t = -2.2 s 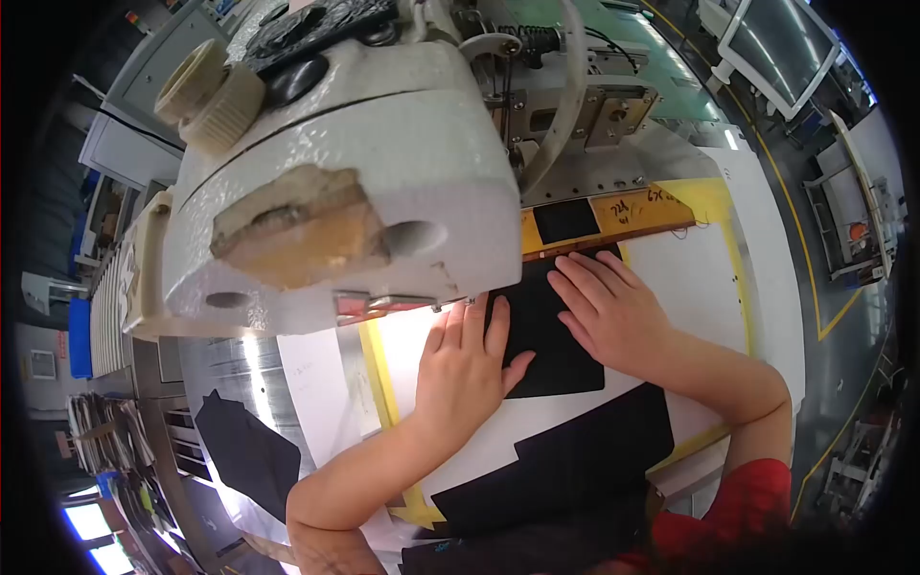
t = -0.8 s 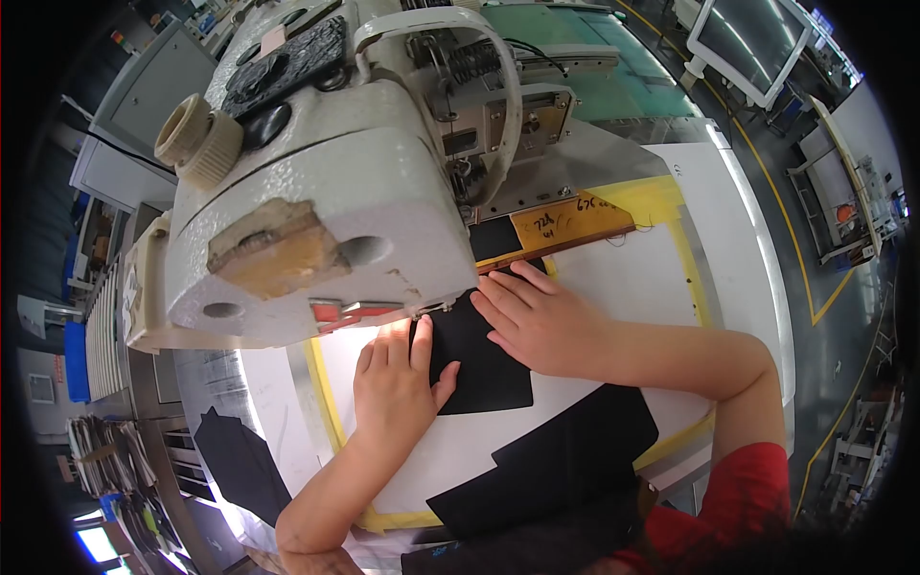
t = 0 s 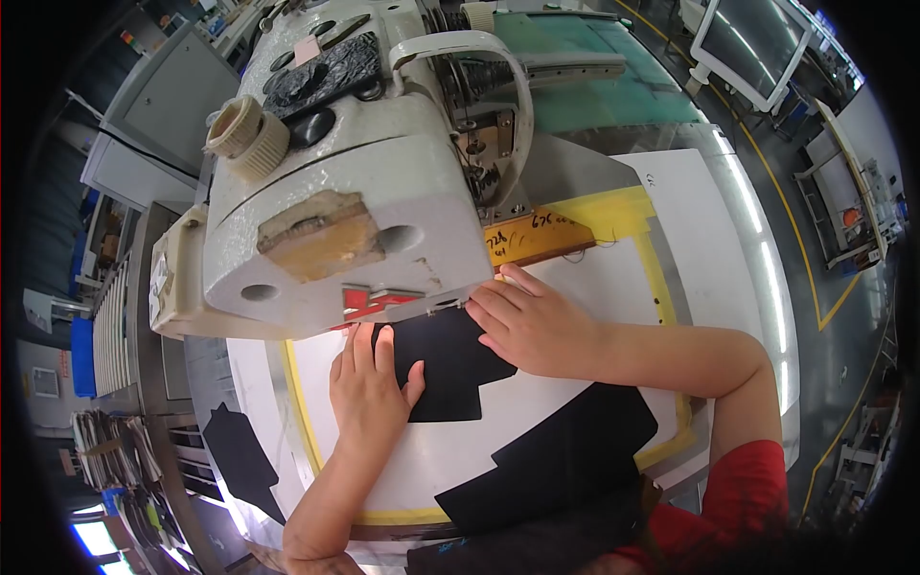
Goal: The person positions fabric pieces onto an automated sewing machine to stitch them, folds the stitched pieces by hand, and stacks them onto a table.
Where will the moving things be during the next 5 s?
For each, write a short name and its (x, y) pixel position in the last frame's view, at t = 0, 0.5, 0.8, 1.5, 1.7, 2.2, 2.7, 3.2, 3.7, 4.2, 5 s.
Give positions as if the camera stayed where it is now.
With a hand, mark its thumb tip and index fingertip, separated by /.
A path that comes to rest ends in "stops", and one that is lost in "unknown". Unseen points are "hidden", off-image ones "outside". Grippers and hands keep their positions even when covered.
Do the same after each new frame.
black stitched fabric piece: (431, 356) (427, 350) (426, 352) (430, 349) (434, 348) (425, 352) (413, 355) (424, 339) (690, 333) (786, 380) hidden
left hand: (415, 366)/(385, 331) (484, 367)/(470, 318) (484, 366)/(470, 318) (485, 360)/(473, 315) (490, 355)/(473, 313) (476, 345)/(471, 316) (504, 492)/(497, 466) (411, 481)/(404, 470) (404, 454)/(400, 451) (399, 444)/(395, 431) (350, 484)/(341, 452)
right hand: (487, 340)/(473, 303) (512, 346)/(497, 308) (513, 345)/(496, 307) (511, 343)/(498, 306) (512, 344)/(499, 309) (513, 367)/(502, 350) (449, 419)/(421, 387) (430, 385)/(423, 377) (777, 334)/(784, 320) (758, 406)/(762, 397) (501, 366)/(494, 365)

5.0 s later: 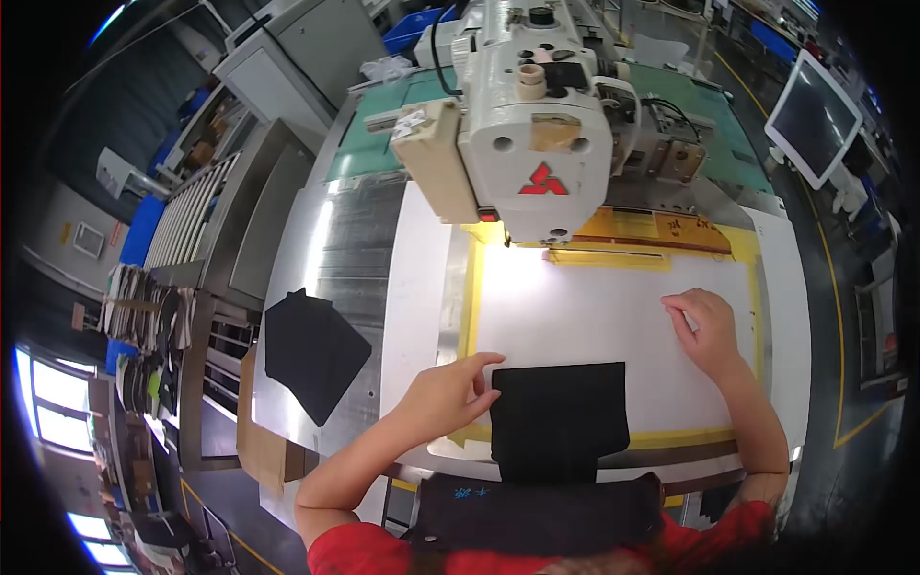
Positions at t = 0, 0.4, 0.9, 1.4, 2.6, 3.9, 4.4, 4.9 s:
black notched fabric piece: (313, 349) (308, 341) (307, 345) (431, 329) (587, 262) (621, 234) stops
left hand: (492, 397)/(498, 361) (319, 353)/(306, 342) (292, 341)/(288, 344) (470, 316)/(459, 312) (596, 319)/(606, 285) (606, 315)/(606, 258) (599, 313)/(603, 262) (596, 315)/(599, 265)
right hand: (672, 308)/(670, 303) (555, 323)/(550, 318) (568, 322)/(563, 318) (491, 327)/(470, 312) (642, 279)/(639, 266) (617, 302)/(629, 256) (624, 302)/(638, 259) (628, 302)/(641, 258)

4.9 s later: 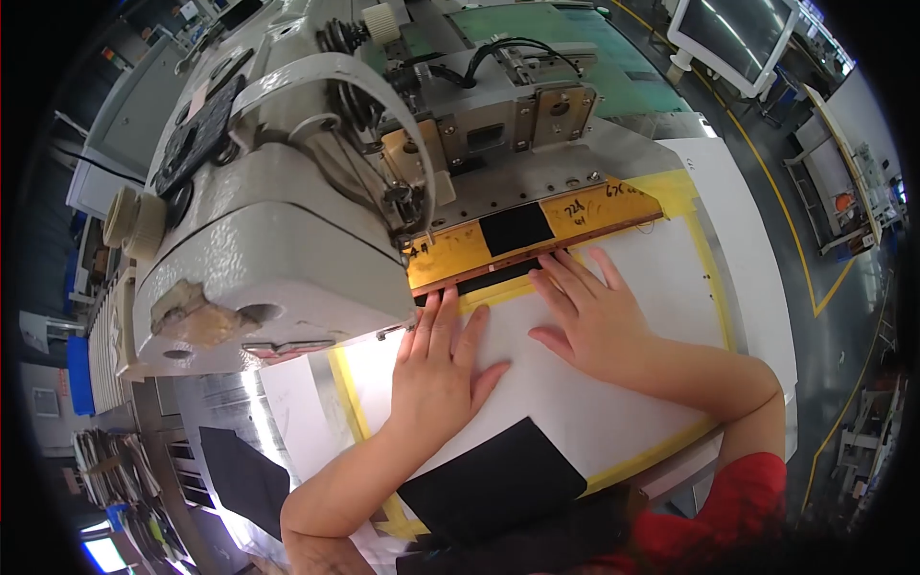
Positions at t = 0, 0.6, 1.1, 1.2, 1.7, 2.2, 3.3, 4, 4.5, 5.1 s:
left hand: (500, 367)/(481, 308) (497, 366)/(474, 307) (494, 367)/(473, 312) (493, 368)/(474, 310) (490, 369)/(473, 311) (492, 369)/(477, 313) (491, 368)/(474, 310) (491, 368)/(470, 312) (495, 367)/(470, 314) (470, 477)/(455, 443)
right hand: (538, 333)/(539, 273) (536, 336)/(543, 279) (535, 337)/(542, 283) (535, 336)/(543, 283) (537, 326)/(544, 279) (542, 325)/(542, 282) (542, 324)/(540, 281) (540, 325)/(541, 282) (537, 328)/(537, 286) (525, 445)/(525, 433)

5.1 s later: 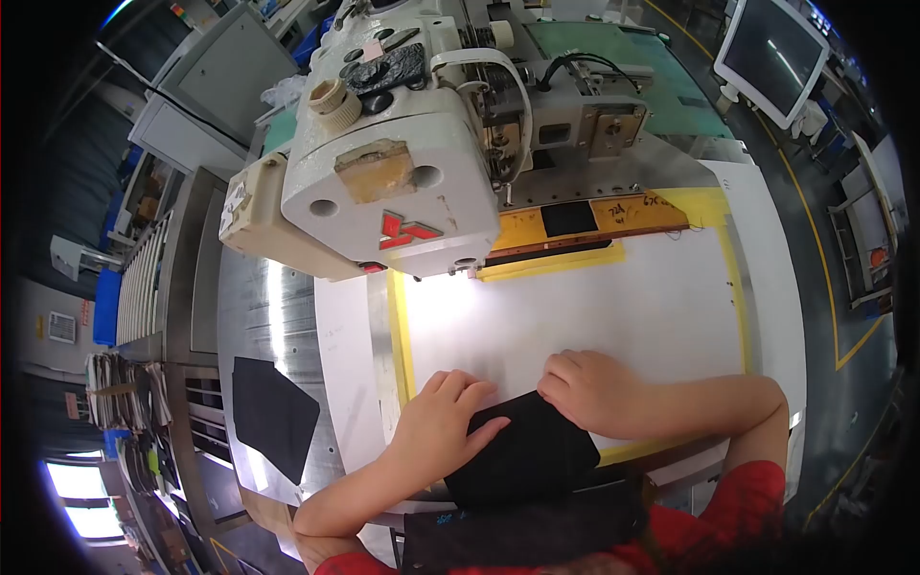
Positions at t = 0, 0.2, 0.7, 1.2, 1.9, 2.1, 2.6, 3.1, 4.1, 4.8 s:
black stepped fabric panel: (520, 448) (521, 455) (524, 452) (540, 390) (552, 319) (554, 317) (551, 317) (555, 310) (546, 310) (547, 306)
left hand: (498, 424)/(492, 387) (503, 443)/(496, 403) (496, 427)/(493, 401) (510, 353)/(506, 340) (520, 331)/(509, 282) (522, 330)/(509, 280) (523, 329)/(512, 279) (522, 326)/(513, 277) (528, 322)/(515, 273) (529, 328)/(520, 274)
right hand: (550, 405)/(553, 393) (545, 424)/(540, 408) (546, 420)/(541, 405) (572, 326)/(574, 312) (523, 259)/(535, 255) (519, 258)/(538, 255) (519, 256)/(542, 252) (574, 249)/(594, 247) (599, 308)/(594, 266) (591, 305)/(591, 264)

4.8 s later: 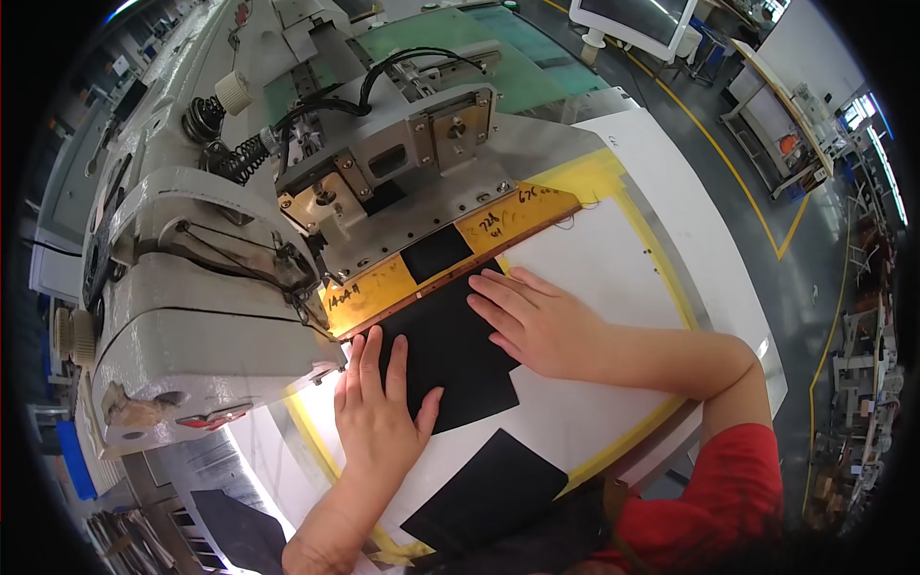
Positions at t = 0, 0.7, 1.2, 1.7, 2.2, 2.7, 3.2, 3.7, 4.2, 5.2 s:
black stepped fabric panel: (448, 349) (435, 360) (433, 360) (433, 361) (432, 361) (432, 360) (433, 361) (440, 365) (448, 366) (446, 358)
left hand: (433, 390)/(399, 340) (432, 393)/(397, 342) (434, 393)/(396, 343) (436, 391)/(396, 343) (435, 391)/(398, 343) (433, 391)/(397, 343) (428, 391)/(396, 343) (427, 388)/(396, 343) (431, 379)/(397, 345) (500, 358)/(480, 304)
right hand: (493, 342)/(476, 297) (462, 358)/(440, 313) (468, 355)/(437, 315) (470, 353)/(437, 314) (464, 357)/(438, 312) (466, 354)/(439, 312) (463, 359)/(441, 311) (466, 364)/(443, 315) (493, 349)/(468, 307) (534, 331)/(507, 288)

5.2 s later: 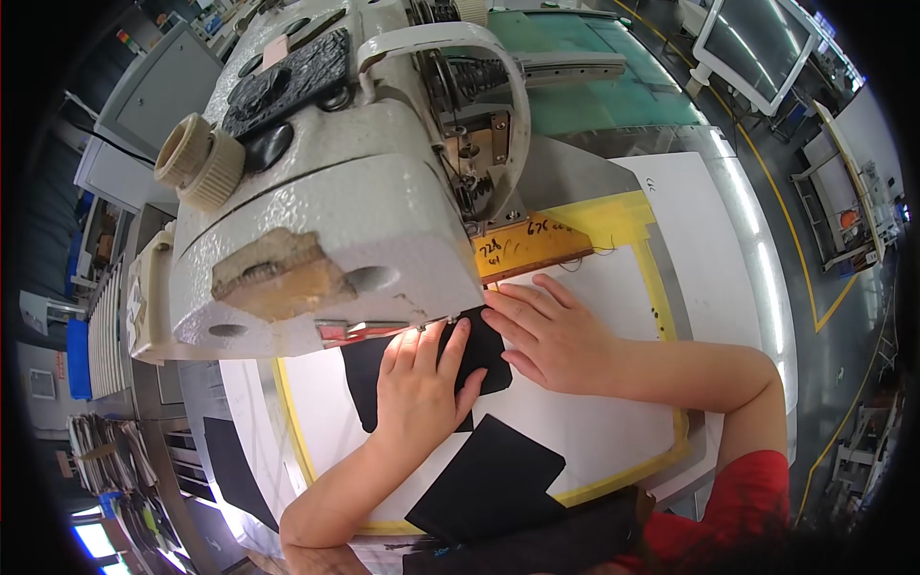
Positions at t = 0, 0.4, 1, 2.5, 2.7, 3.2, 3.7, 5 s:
black notched fabric piece: (444, 263) (444, 263) (444, 263) (444, 263) (381, 354) (406, 378) (423, 371) (415, 375)
black stepped fabric panel: (420, 362) (421, 362) (424, 367) (402, 347) (388, 450) (412, 469) (420, 472) (444, 463)
left hand: (472, 375)/(462, 323) (473, 373)/(462, 322) (470, 376)/(463, 322) (358, 488)/(369, 489) (396, 432)/(410, 412) (406, 428)/(425, 407) (353, 394)/(382, 376) (408, 435)/(418, 418)

